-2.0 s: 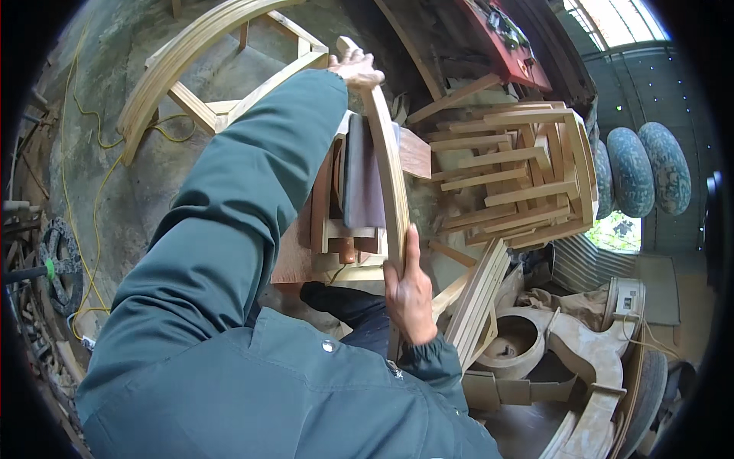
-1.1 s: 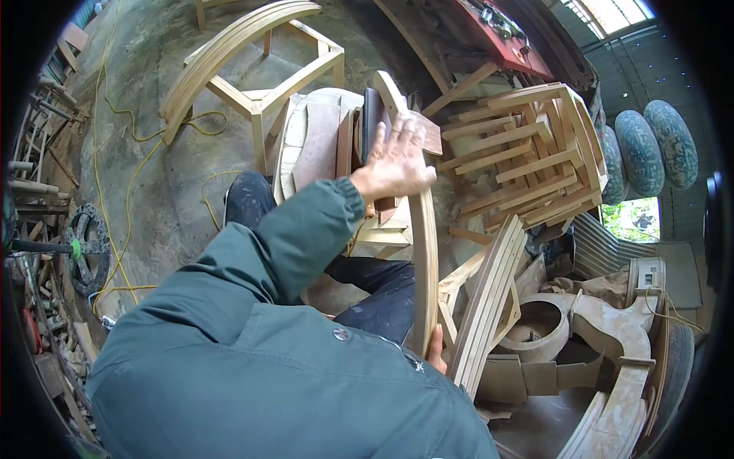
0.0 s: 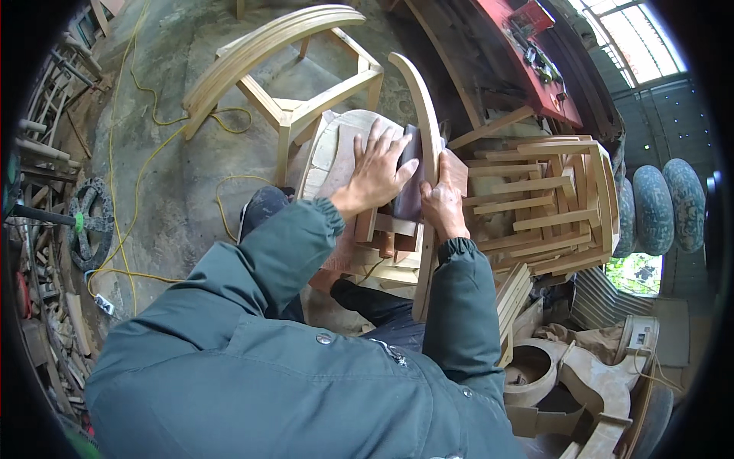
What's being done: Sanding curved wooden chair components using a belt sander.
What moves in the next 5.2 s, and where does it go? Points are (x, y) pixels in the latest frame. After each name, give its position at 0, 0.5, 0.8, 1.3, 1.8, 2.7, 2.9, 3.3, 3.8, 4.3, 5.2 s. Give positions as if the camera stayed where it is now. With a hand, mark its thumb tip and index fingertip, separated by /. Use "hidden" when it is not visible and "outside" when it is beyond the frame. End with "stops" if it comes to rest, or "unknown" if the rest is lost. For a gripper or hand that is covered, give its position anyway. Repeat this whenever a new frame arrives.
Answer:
curved wooden chair rail: (432, 155) (447, 283) (452, 311) (428, 296) (441, 248) (435, 294) (436, 265) (431, 206) (416, 153) (428, 225) (429, 185)
left hand: (415, 165)/(406, 134) (443, 199)/(435, 160) (452, 228)/(442, 185) (442, 209)/(431, 166) (440, 134)/(423, 97) (443, 211)/(433, 169) (437, 170)/(423, 130) (413, 103)/(396, 70) (374, 50)/(355, 26) (437, 215)/(432, 173) (428, 134)/(420, 99)
right hand: (427, 185)/(449, 156) (410, 393)/(444, 374) (399, 418)/(420, 404) (384, 399)/(407, 382) (412, 349)/(441, 330) (398, 405)/(423, 388) (406, 378)/(433, 360) (418, 320)/(445, 295) (430, 239)/(448, 211) (409, 342)/(436, 312) (398, 348)/(421, 330)

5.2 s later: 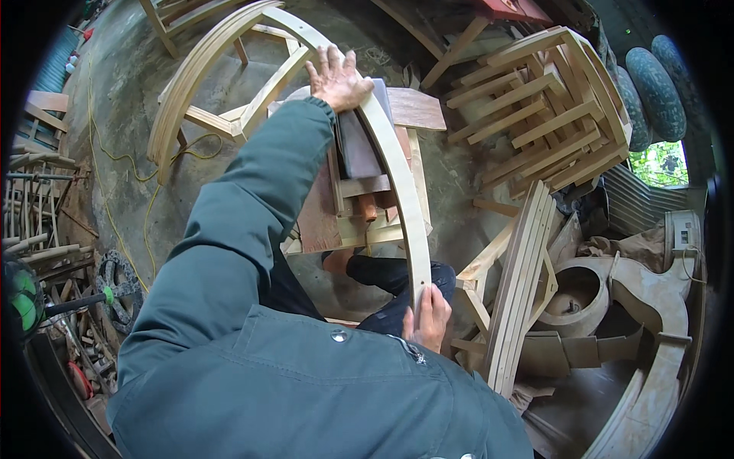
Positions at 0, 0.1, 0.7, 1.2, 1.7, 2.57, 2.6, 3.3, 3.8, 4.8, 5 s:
curved wooden chair rail: (382, 132) (376, 122) (334, 79) (295, 53) (303, 40) (355, 63) (352, 60) (329, 19) (375, 122) (345, 63) (342, 58)
left hand: (368, 81)/(347, 51) (360, 72)/(339, 43) (294, 28)/(265, 30) (262, 22)/(261, 25) (299, 22)/(300, 27) (367, 53)/(325, 29) (364, 52)/(322, 28) (302, 91)/(268, 70) (387, 117)/(368, 78) (342, 35)/(316, 16) (338, 31)/(295, 18)
right hand: (411, 312)/(428, 288) (412, 297)/(428, 272) (401, 199)/(407, 171) (366, 137)/(365, 111) (349, 102)/(349, 81) (383, 171)/(388, 143) (381, 164)/(386, 136) (368, 111)/(371, 88) (397, 269)/(405, 241) (375, 153)/(381, 125) (372, 146)/(377, 117)

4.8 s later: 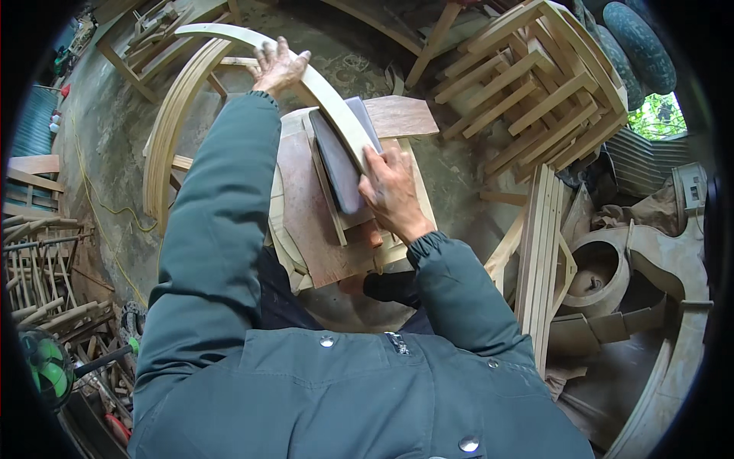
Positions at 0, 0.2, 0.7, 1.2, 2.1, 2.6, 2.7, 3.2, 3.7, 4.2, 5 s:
curved wooden chair rail: (318, 86) (313, 81) (342, 144) (334, 205) (370, 276) (480, 308) (491, 329) (466, 337) (435, 270) (391, 173) (453, 292)
left hand: (310, 55)/(279, 39) (305, 52)/(258, 47) (358, 137)/(299, 97) (308, 140)/(273, 135) (239, 170)/(310, 173) (445, 224)/(427, 205) (447, 236)/(404, 189) (447, 263)/(431, 247) (383, 151)/(384, 124) (356, 92)/(347, 69) (401, 167)/(391, 141)
right hand: (368, 180)/(367, 149) (363, 172)/(362, 141) (397, 300)/(409, 270) (418, 347)/(429, 327) (495, 362)/(532, 341) (582, 420)/(571, 410) (583, 440)/(575, 427) outside (519, 424)/(522, 410) (428, 253)/(444, 250) (519, 427)/(540, 419)

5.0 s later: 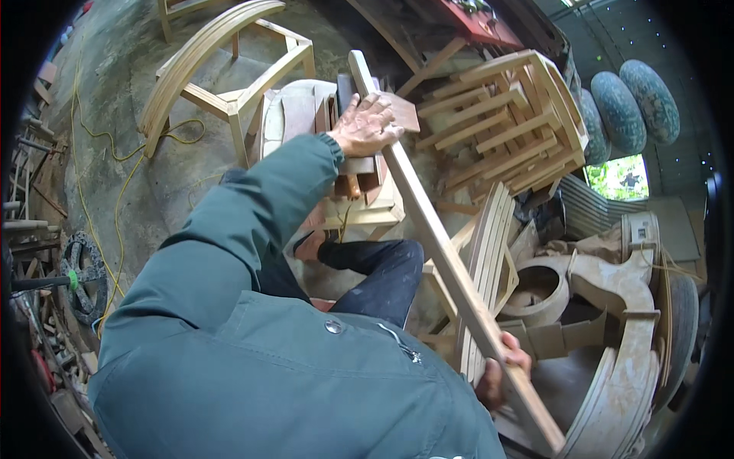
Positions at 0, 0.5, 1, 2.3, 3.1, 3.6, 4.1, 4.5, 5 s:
curved wooden chair rail: (427, 224) (503, 236) (479, 230) (387, 151) (388, 217) (385, 187) (372, 138) (370, 137) (357, 82)
left hand: (396, 132)/(390, 115) (453, 176)/(438, 167) (427, 152)/(419, 144) (376, 97)/(372, 75) (393, 182)/(392, 142) (387, 147)/(383, 114) (370, 90)/(366, 63) (369, 91)/(366, 62) (363, 45)/(357, 19)
right hand: (487, 363)/(507, 354) (678, 360)/(678, 343) (637, 391)/(640, 372) (400, 232)/(423, 207) (394, 352)/(406, 314) (406, 329)/(412, 287) (414, 293)/(419, 259) (411, 303)/(422, 272) (387, 222)/(390, 190)

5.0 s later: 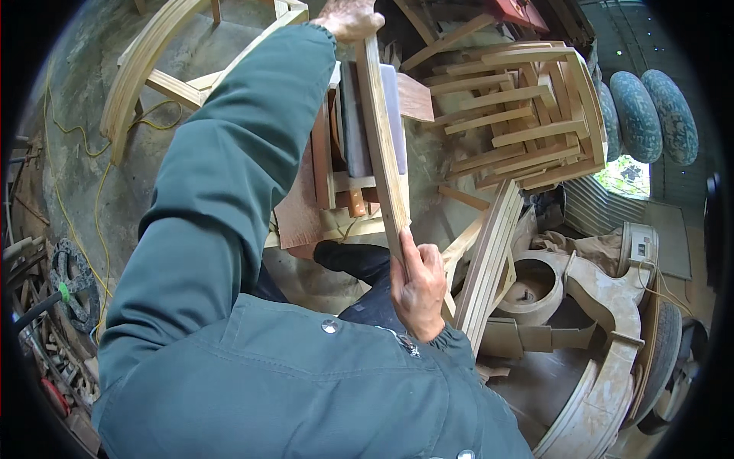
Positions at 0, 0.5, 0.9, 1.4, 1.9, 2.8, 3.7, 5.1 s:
curved wooden chair rail: (369, 75) (367, 34) (377, 23) (370, 15) (377, 98) (381, 113) outside (535, 70)
left hand: (377, 18)/outside outside outside outside (389, 90)/(378, 45) (391, 92)/(383, 48) outside (477, 97)/(478, 71)
right hand: (398, 260)/(405, 228) (385, 170)/(393, 138) (379, 105)/(391, 77) (378, 91)/(387, 64) (398, 244)/(405, 210) (403, 244)/(409, 214) (376, 70)/(396, 36) unknown

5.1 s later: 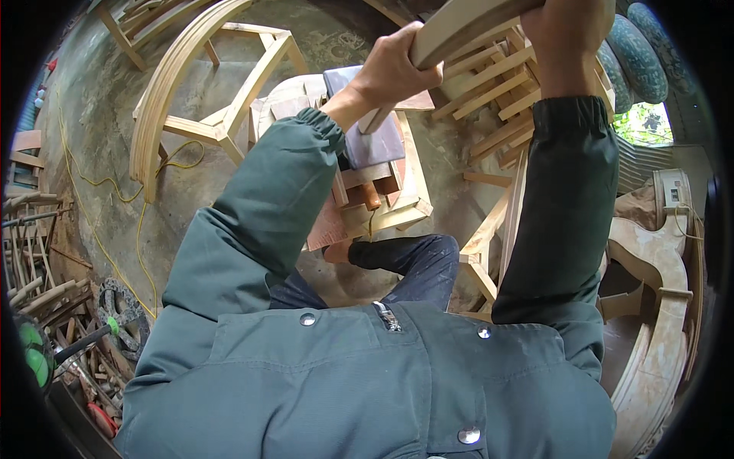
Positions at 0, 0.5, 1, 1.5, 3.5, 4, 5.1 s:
curved wooden chair rail: (464, 21) (521, 135) (512, 211) (559, 131) (434, 190) (400, 128) (406, 169)
left hand: (439, 67)/(433, 45) (436, 101)/(434, 81) (445, 149)/(445, 134) (460, 118)/(449, 101) (411, 114)/(398, 92) (364, 54)/(354, 43) (376, 85)/(357, 56)

